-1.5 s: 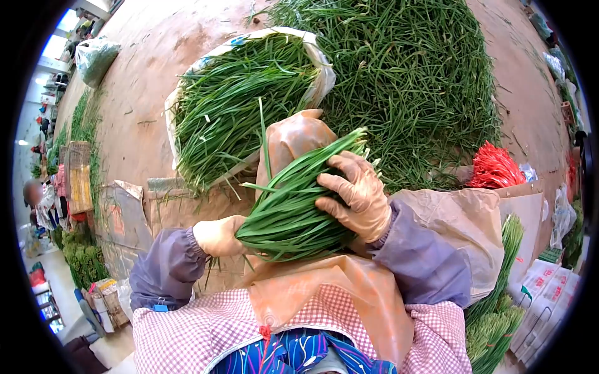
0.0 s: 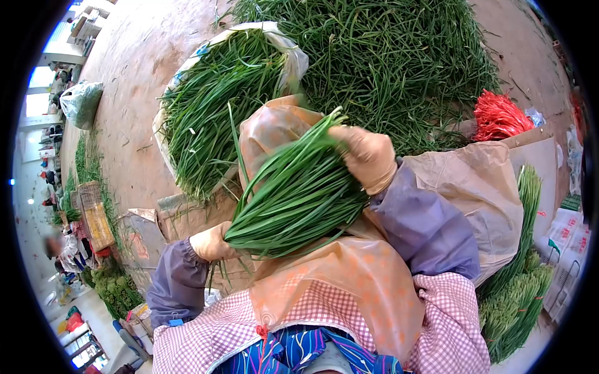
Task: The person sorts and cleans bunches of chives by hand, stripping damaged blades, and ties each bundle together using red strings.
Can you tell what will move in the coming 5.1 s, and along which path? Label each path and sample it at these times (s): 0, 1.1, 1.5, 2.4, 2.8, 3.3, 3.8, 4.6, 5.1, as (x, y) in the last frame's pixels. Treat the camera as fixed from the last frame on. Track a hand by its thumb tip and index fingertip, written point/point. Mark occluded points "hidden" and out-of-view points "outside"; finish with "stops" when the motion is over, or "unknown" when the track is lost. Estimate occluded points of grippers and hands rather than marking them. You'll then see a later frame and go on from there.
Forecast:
bunch of green chives: (295, 194) (301, 191) (296, 176) (321, 196) (324, 207) (373, 214) (361, 215) (348, 207) (358, 209)
left hand: (248, 248)/(261, 240) (240, 242)/(248, 231) (222, 209)/(234, 190) (243, 260)/(249, 221) (233, 255)/(228, 184) (365, 258)/(373, 196) (355, 247)/(364, 216) (352, 240)/(361, 203) (351, 242)/(361, 202)
right hand: (337, 141)/(333, 129) (378, 165)/(379, 156) (379, 159)/(377, 152) (379, 127)/(328, 121) (370, 127)/(314, 122) (440, 134)/(402, 108) (524, 147)/(501, 128) (384, 204)/(384, 192) (390, 162)/(383, 155)

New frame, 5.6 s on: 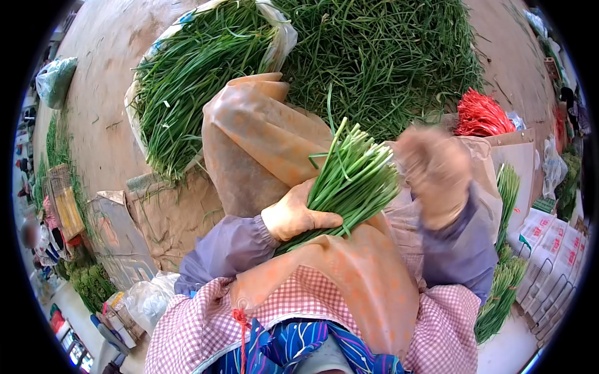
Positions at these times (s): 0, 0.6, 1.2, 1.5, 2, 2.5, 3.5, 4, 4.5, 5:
bunch of green chives: (348, 187) (348, 188) (349, 186) (348, 186) (345, 189) (346, 191) (339, 191) (403, 198) (525, 267) (520, 274)
left hand: (344, 226)/(351, 183) (342, 225)/(345, 181) (342, 224)/(352, 179) (345, 225)/(353, 181) (341, 226)/(351, 180) (337, 234)/(349, 189) (327, 230)/(344, 190) (388, 245)/(382, 227) (511, 246)/(501, 217) (500, 193)/(500, 187)
right hand: (401, 143)/(408, 132) (404, 83)/(416, 68) (427, 75)/(422, 82) (401, 121)/(417, 116) (455, 110)/(441, 106) (436, 150)/(405, 120) (385, 172)/(361, 156) (402, 228)/(395, 178) (559, 255)/(557, 230) (534, 269)/(532, 255)

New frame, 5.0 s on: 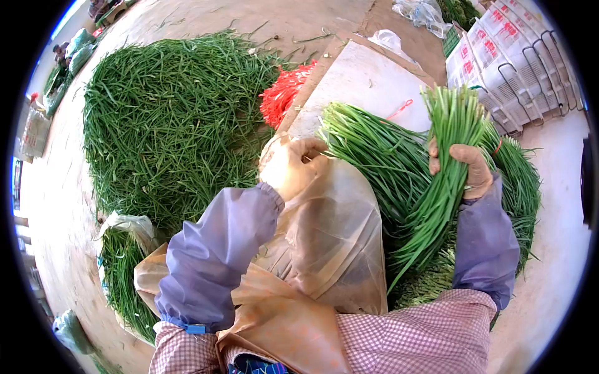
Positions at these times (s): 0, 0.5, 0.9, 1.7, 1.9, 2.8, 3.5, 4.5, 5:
bunch of green chives: (445, 182) (429, 180) (419, 177) (397, 173) (396, 174) (398, 171) (403, 172) (380, 138) (374, 126)
thick bundle of cleaned chives: (384, 157) (384, 157) (384, 157) (384, 157) (384, 157) (384, 157) (384, 157) (365, 141) (359, 126)
left hand: (319, 160)/(320, 150) (366, 121)/(376, 110) (365, 129)/(368, 123) (296, 112)/(285, 102) (342, 144)/(330, 138) (307, 142)/(301, 137) (318, 182)/(317, 185) (303, 148)/(298, 139) (331, 105)/(327, 86)
right hand: (457, 150)/(437, 140) (437, 152)/(421, 151) (428, 151)/(412, 151) (398, 146)/(387, 144) (399, 145)/(387, 147) (400, 143)/(386, 147) (398, 143)/(389, 138) (348, 163)/(367, 109) (353, 146)/(370, 95)

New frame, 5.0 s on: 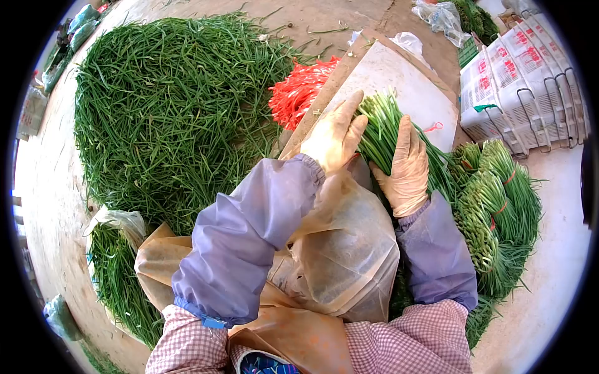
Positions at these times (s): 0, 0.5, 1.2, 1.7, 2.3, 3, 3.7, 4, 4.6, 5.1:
bunch of green chives: (404, 150) (407, 147) (403, 146) (388, 150) hidden hidden hidden hidden hidden hidden
bunch of green chives: hidden hidden hidden hidden hidden (118, 306) (107, 311) (119, 320) (102, 300) (111, 324)
thick bundle of cleaned chives: (386, 145) (395, 145) (394, 150) (381, 153) hidden hidden hidden hidden hidden (385, 179)
red tying string: hidden (353, 153) (360, 186) hidden hidden hidden hidden hidden hidden (381, 187)
left hand: (364, 121)/(358, 96) (340, 142)/(335, 123) (354, 195)/(354, 190) (351, 197)/(350, 190) (146, 338)/(140, 327) (151, 336)/(145, 335) (131, 338)/(125, 338) (115, 321)/(108, 320) (130, 293)/(107, 290) unknown
right hand: (377, 165)/(407, 116) (377, 161)/(408, 113) (362, 170)/(389, 123) (386, 147)/(405, 116) (126, 264)/(114, 250) (136, 316)/(121, 312) (113, 314)/(104, 308) (130, 314)/(108, 306) (94, 297)/(90, 292) (57, 284)/(54, 278)

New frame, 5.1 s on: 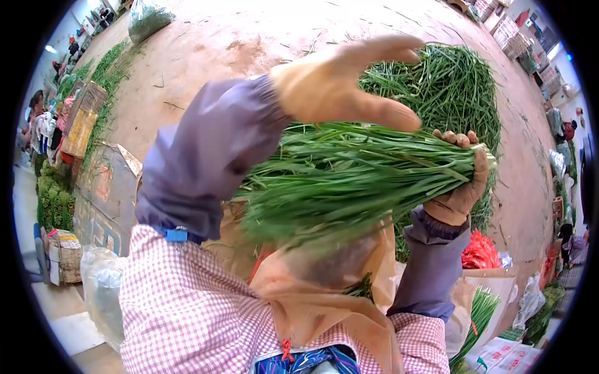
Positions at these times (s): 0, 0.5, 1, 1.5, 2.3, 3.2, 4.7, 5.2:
bunch of green chives: (365, 178) (395, 260) (404, 256) (432, 227) (440, 213) (360, 230) (351, 248) (344, 239)
left hand: (411, 134)/(414, 39) (382, 261)/(398, 263) (377, 310)/(387, 291) (428, 254)/(425, 250) (411, 225)/(420, 203) (296, 256)/(311, 244) (282, 245)/(309, 218) (281, 263)/(297, 232)
right hand: (482, 153)/(473, 134) (470, 216)/(464, 209) (460, 217)/(454, 215) (464, 238)/(451, 215) (461, 237)/(440, 201) (387, 255)/(406, 192) (379, 228)/(384, 212) (474, 212)/(473, 201)

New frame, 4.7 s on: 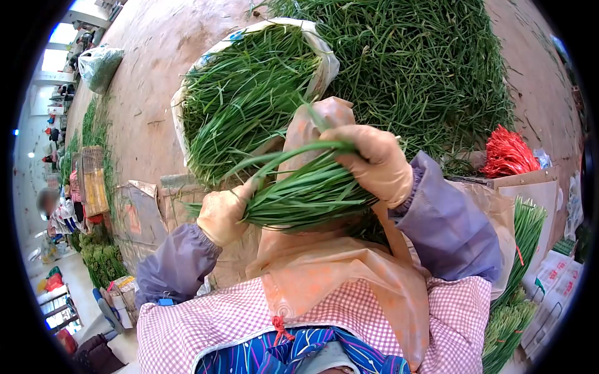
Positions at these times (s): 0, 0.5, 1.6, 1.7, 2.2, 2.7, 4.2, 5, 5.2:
bunch of green chives: (314, 192) (328, 179) (325, 177) (325, 177) (324, 181) (321, 181) (329, 178) (324, 178) (322, 178)
left hand: (251, 209)/(261, 172) (267, 225)/(269, 190) (268, 222)/(274, 210) (269, 220)/(276, 212) (270, 226)/(277, 199) (274, 230)/(279, 204) (274, 227)/(277, 200) (271, 228)/(275, 204) (270, 226)/(274, 215)
right hand: (332, 158)/(327, 137) (481, 102)/(476, 89) (412, 108)/(415, 118) (452, 105)/(443, 109) (369, 155)/(379, 140) (384, 141)/(380, 144) (409, 159)/(401, 135) (384, 136)/(380, 133) (447, 136)/(445, 131)

